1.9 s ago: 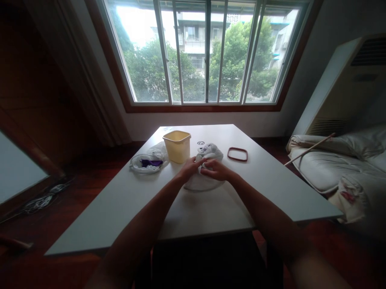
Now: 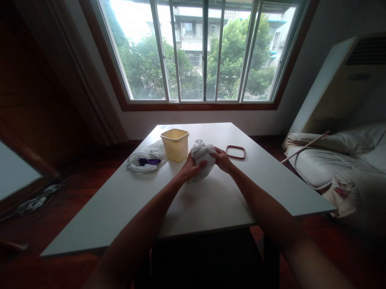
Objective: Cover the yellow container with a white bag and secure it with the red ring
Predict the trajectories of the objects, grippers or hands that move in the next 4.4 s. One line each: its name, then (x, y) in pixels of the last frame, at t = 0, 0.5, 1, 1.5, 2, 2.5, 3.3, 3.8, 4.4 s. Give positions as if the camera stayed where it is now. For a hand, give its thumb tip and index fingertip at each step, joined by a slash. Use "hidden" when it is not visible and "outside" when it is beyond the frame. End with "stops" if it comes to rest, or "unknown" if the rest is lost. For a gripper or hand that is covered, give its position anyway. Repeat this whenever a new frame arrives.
knotted white plastic bag: (203, 158) (204, 154) (209, 159) (201, 154) (208, 151) (253, 146) (244, 151) (251, 151) (251, 151)
yellow plastic container: (175, 144) (175, 144) (175, 144) (175, 144) (175, 144) (175, 144) (175, 144) (177, 145) (205, 145)
left hand: (206, 161)/(199, 149) (207, 167)/(201, 145) (201, 158)/(200, 151) (200, 160)/(201, 161) (207, 162)/(207, 161) (206, 169)/(205, 163) (180, 151)/(177, 150) (179, 149)/(174, 138) (198, 158)/(198, 156)
right hand: (210, 152)/(207, 150) (203, 157)/(205, 150) (215, 152)/(213, 149) (201, 170)/(202, 145) (212, 154)/(209, 144) (259, 144)/(266, 139) (250, 143)/(259, 136) (226, 143)/(228, 137) (216, 147)/(217, 141)

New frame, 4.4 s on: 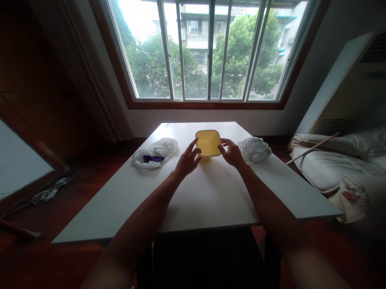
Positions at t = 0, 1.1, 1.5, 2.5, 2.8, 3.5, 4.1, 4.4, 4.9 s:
small purple cloth: (153, 159) (153, 159) (153, 159) (194, 153) (203, 159) stops
left hand: (201, 156)/(201, 154) (201, 156)/(199, 142) (177, 159)/(170, 159) (191, 151)/(195, 150) (202, 158)/(205, 157) (206, 165)/(208, 157) (203, 160)/(204, 160) stops
right hand: (219, 145)/(220, 140) (217, 148)/(219, 136) (217, 149)/(220, 137) (204, 162)/(203, 153) (204, 163)/(204, 162) (206, 162)/(206, 162) (207, 159)/(208, 163) (205, 163)/(208, 163) (205, 163)/(205, 161)

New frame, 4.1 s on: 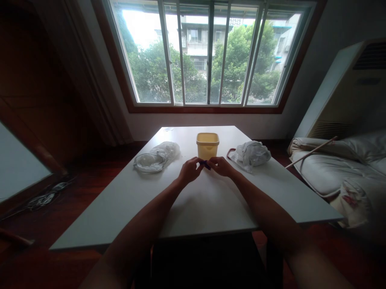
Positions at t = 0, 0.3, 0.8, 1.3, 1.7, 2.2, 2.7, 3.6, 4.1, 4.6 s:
yellow plastic container: (207, 146) (207, 146) (207, 146) (207, 146) (207, 146) (207, 146) (207, 146) (201, 153) (205, 153) (208, 157)
small purple cloth: (205, 165) (206, 164) (207, 164) (206, 166) (206, 165) (208, 166) (214, 154) (217, 169) (228, 156) (214, 165)
left hand: (204, 164)/(204, 164) (203, 164)/(204, 165) (204, 164)/(204, 166) (203, 164)/(202, 166) (202, 163)/(202, 163) (204, 164)/(204, 162) (207, 167)/(207, 168) (201, 170)/(186, 144) (202, 169)/(192, 144) (204, 170)/(200, 147)
right hand: (207, 163)/(208, 167) (206, 167)/(208, 167) (206, 167)/(205, 165) (206, 166)/(205, 166) (209, 162)/(207, 163) (209, 160)/(208, 162) (219, 149)/(215, 141) (216, 163)/(215, 160) (231, 149)/(232, 145) (212, 166)/(210, 167)

